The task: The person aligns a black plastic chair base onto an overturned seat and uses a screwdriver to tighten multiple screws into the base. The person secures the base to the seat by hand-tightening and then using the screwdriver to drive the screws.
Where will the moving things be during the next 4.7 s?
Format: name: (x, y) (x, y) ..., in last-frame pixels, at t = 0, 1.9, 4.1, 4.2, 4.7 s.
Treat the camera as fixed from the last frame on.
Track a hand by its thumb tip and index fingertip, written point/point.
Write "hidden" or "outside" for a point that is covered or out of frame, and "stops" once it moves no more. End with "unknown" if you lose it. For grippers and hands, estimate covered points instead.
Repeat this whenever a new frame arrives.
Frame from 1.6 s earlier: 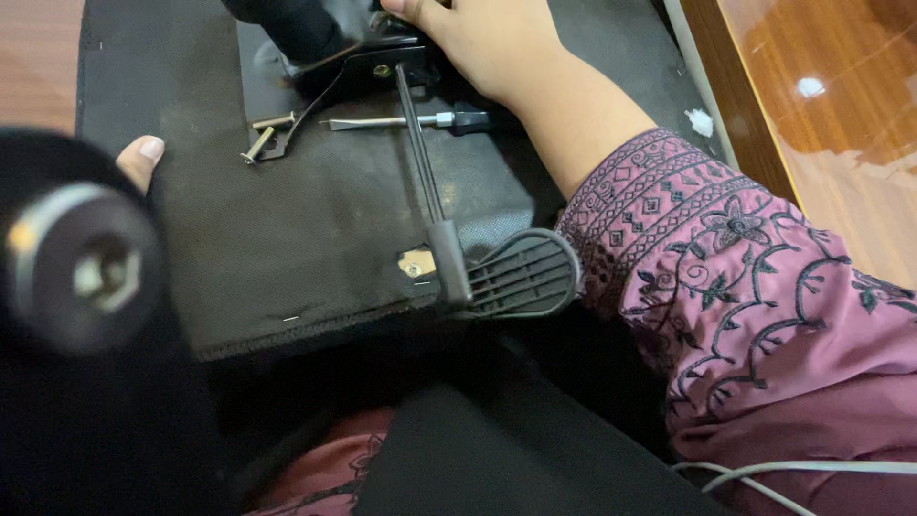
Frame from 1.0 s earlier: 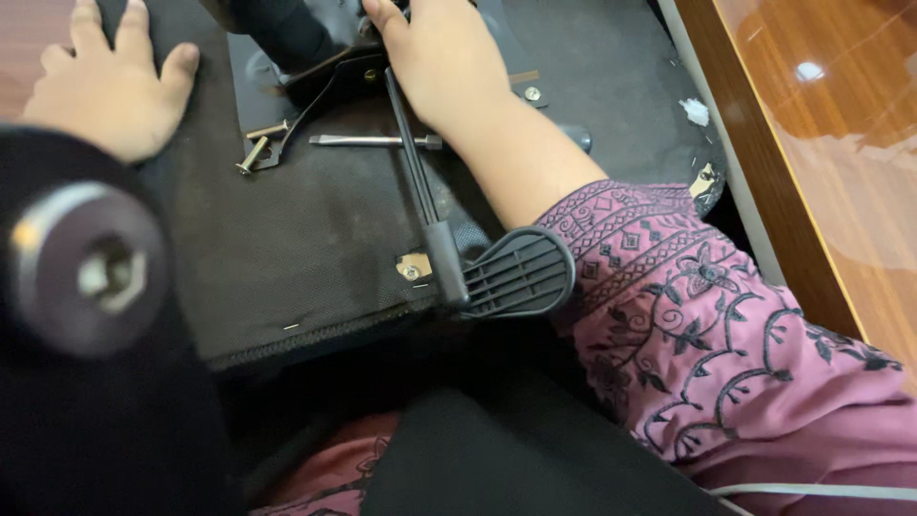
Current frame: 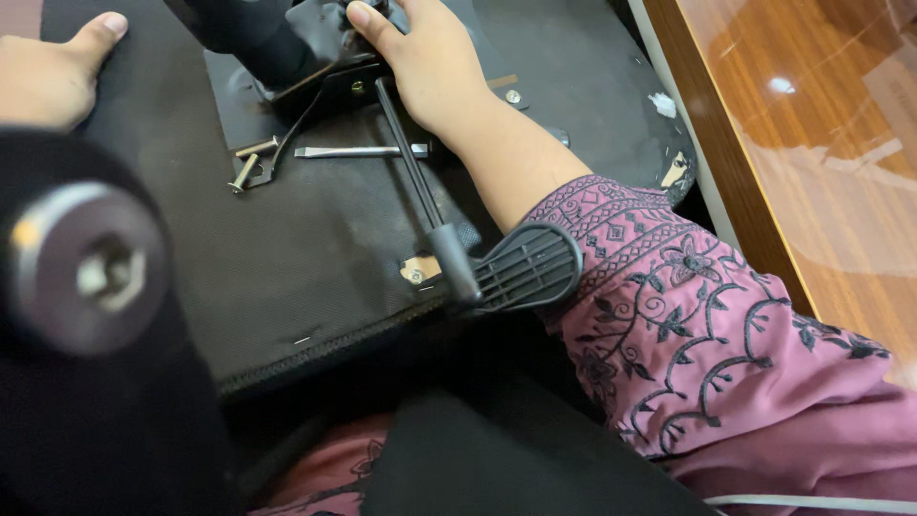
black padded chair seat: (351, 136) hidden (344, 170) (353, 172) (351, 177)
black chair base with lever: (304, 54) (358, 99) stops
right hand: (357, 14)/outside (390, 219)/(395, 169) (455, 153)/(427, 96) (460, 152)/(430, 96) (470, 155)/(437, 92)

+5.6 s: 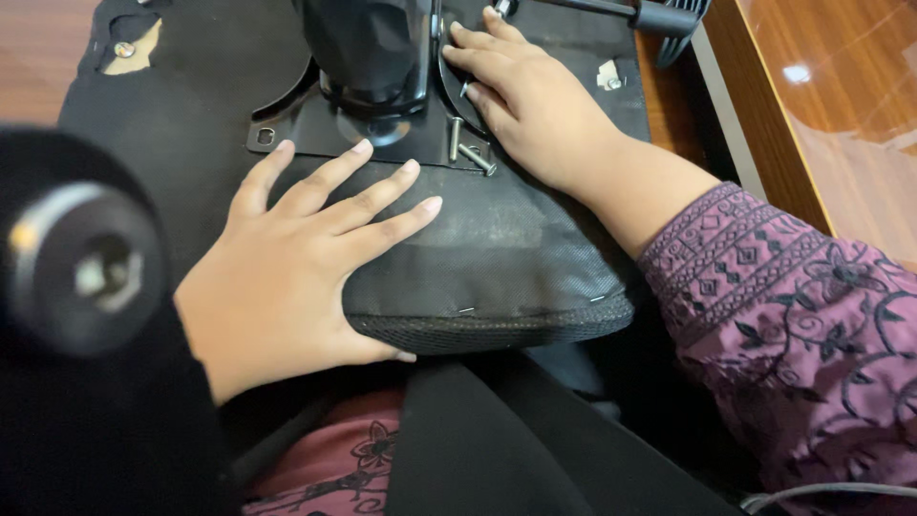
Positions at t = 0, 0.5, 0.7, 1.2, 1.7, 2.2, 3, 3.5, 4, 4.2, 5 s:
black padded chair seat: (365, 151) (377, 151) (383, 151) (377, 159) (381, 168) (374, 160) (362, 162) (367, 156) (392, 158) stops
black-handled screwdriver: (503, 11) (549, 40) (577, 71) (567, 75) (539, 57) (518, 71) (512, 55) (527, 50) (546, 76) (549, 83) (560, 70)
left hand: (405, 359)/(431, 204) (428, 358)/(448, 197) (428, 367)/(447, 200) (362, 373)/(413, 221) (363, 361)/(410, 226) (373, 345)/(413, 210) (388, 351)/(421, 209) (394, 364)/(425, 217) (272, 357)/(351, 240) (233, 346)/(329, 232) (230, 338)/(325, 228)
right hand: (476, 91)/(448, 51) (480, 114)/(477, 101) (469, 107)/(473, 97) (507, 95)/(512, 84) (509, 70)/(492, 61) (490, 100)/(476, 92) (481, 94)/(482, 84) (480, 91)/(467, 76) (473, 134)/(476, 113) (469, 139)/(472, 118) (453, 158)/(471, 104)

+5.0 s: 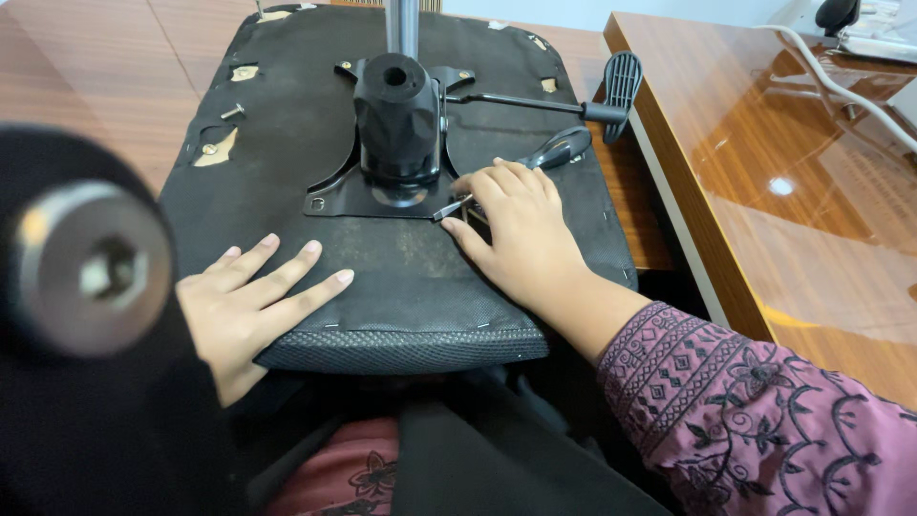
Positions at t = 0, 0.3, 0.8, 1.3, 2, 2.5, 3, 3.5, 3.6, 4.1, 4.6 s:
black-handled screwdriver: (521, 169) (522, 177) (513, 179) (513, 182) (516, 187) (516, 187) (516, 187) (520, 189) (523, 188) (510, 205) (496, 180)
left hand: (260, 358)/(348, 272) (309, 305)/(318, 240) (334, 245)/(323, 186) (340, 248)/(327, 190) (341, 251)/(327, 191) (341, 251)/(327, 192) (342, 250)/(330, 191) (344, 253)/(333, 193) (344, 253)/(333, 193) (344, 255)/(334, 196) (321, 239)/(318, 208)
right hand: (447, 224)/(462, 188) (436, 221)/(464, 170) (437, 226)/(457, 184) (451, 209)/(467, 185) (488, 184)/(503, 157) (487, 186)/(506, 156) (487, 190)/(507, 160) (528, 176)/(529, 151) (529, 175)/(534, 150) (542, 193)/(514, 172) (518, 192)/(517, 168)

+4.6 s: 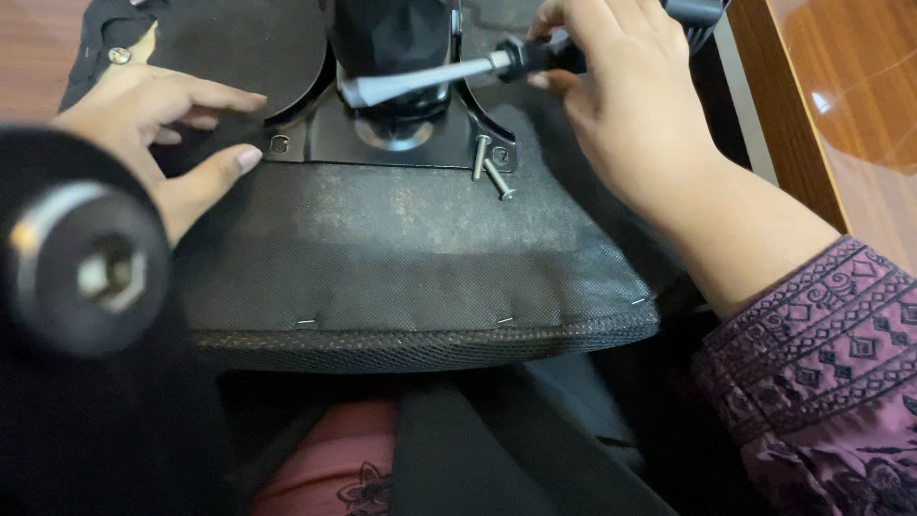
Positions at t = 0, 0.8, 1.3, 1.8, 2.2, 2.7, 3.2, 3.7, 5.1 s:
black chair base with lever: (394, 57) (394, 57) (394, 57) (394, 57) (394, 57) (394, 57) outside outside outside
black-handled screwdriver: (516, 59) outside outside outside outside outside outside outside outside
silver screw: (479, 158) (477, 160) (418, 163) (219, 90) (185, 89) (182, 74) (179, 56) hidden hidden
left hand: (254, 153)/(244, 103) (462, 188)/(492, 136) (410, 170)/(405, 146) (217, 86)/(229, 56) (233, 111)/(230, 76) (237, 115)/(241, 79) (182, 12)/(187, 70) (236, 58)/(221, 50) (123, 31)/outside
right hand: (547, 79)/(549, 37) (542, 37)/outside (498, 34)/outside outside (236, 20)/outside outside (278, 42)/outside outside outside

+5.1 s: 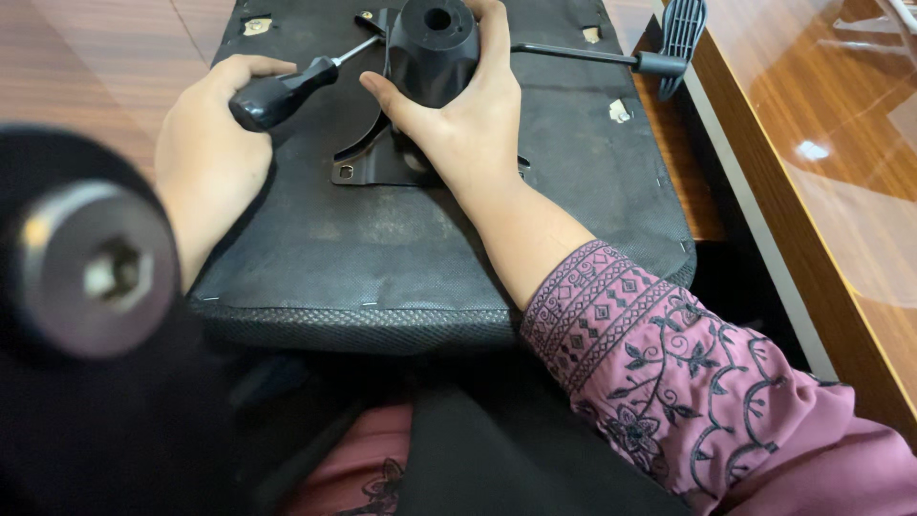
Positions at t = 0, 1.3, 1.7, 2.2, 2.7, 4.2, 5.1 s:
black chair base with lever: (433, 86) (429, 71) (434, 61) (435, 63) stops
black-handled screwdriver: (321, 72) (337, 93) stops
silver screw: hidden hidden hidden (304, 162) (307, 167) (300, 139) (322, 132)
left hand: (250, 129)/(284, 65) (319, 155)/(327, 148) (326, 156)/(312, 148) (326, 172)/(331, 150) (335, 178)/(336, 155) (302, 142)/(297, 123) (310, 141)/(297, 102)
right hand: (370, 83)/(455, 3) (369, 88)/(460, 4) (370, 73)/(471, 4) (382, 74)/(479, 0) (389, 77)/(472, 9) (368, 107)/(356, 91) (337, 140)/(314, 95)

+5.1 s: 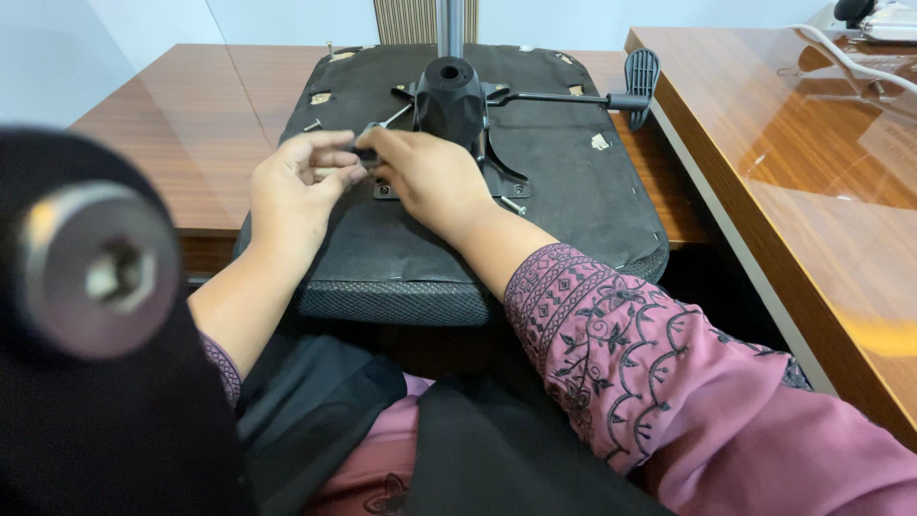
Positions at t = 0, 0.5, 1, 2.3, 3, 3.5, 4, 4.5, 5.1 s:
black-handled screwdriver: (375, 129) (368, 134) (374, 131) (374, 133) (369, 136) (328, 119) (309, 98) (317, 85) (331, 79)
silver screw: (364, 163) (383, 154) (381, 177) (380, 178) (383, 181) (382, 179) stops
left hand: (354, 172)/(347, 144) (342, 178)/(332, 150) (344, 180)/(338, 155) (373, 198)/(374, 179) (348, 185)/(357, 163) (274, 110)/(237, 83) outside outside outside/(248, 1)
right hand: (375, 168)/(360, 135) (382, 157)/(384, 142) (377, 177)/(393, 171) (381, 183)/(394, 177) (387, 178)/(392, 168) (379, 186)/(386, 165) (380, 184)/(387, 152) (377, 186)/(383, 165) (377, 183)/(382, 166)

